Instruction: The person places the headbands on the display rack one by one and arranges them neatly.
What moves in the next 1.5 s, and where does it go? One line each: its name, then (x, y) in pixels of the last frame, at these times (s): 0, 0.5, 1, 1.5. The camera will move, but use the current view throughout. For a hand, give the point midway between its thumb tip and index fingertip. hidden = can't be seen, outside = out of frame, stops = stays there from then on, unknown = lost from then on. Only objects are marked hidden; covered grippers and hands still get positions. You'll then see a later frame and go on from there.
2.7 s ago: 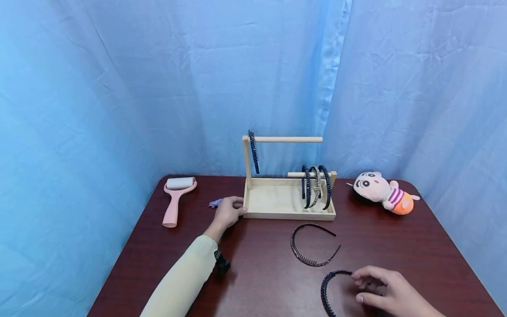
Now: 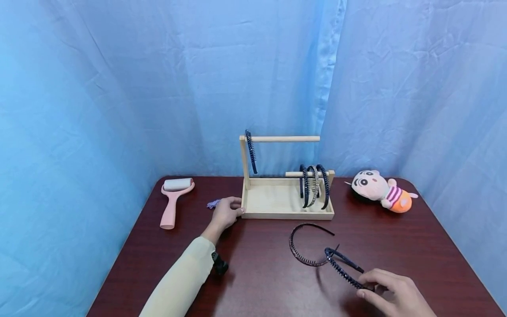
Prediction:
dark blue toothed headband: (342, 268) (354, 252) (365, 202) (350, 156)
right hand: (358, 285) (365, 267) (375, 220) (358, 175)

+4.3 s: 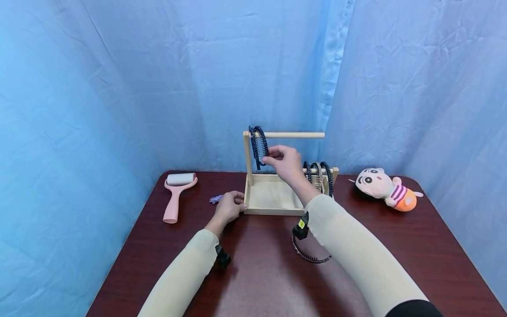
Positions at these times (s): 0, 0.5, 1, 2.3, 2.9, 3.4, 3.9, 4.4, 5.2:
pink beaded toothed headband: (307, 254) (307, 254) (307, 254) (303, 240) (304, 242) (306, 235) (318, 214) (346, 164) (325, 138)
right hand: (268, 155) (278, 157) (305, 182) (311, 255) (311, 262) (314, 254) (328, 231) (350, 179) (330, 148)

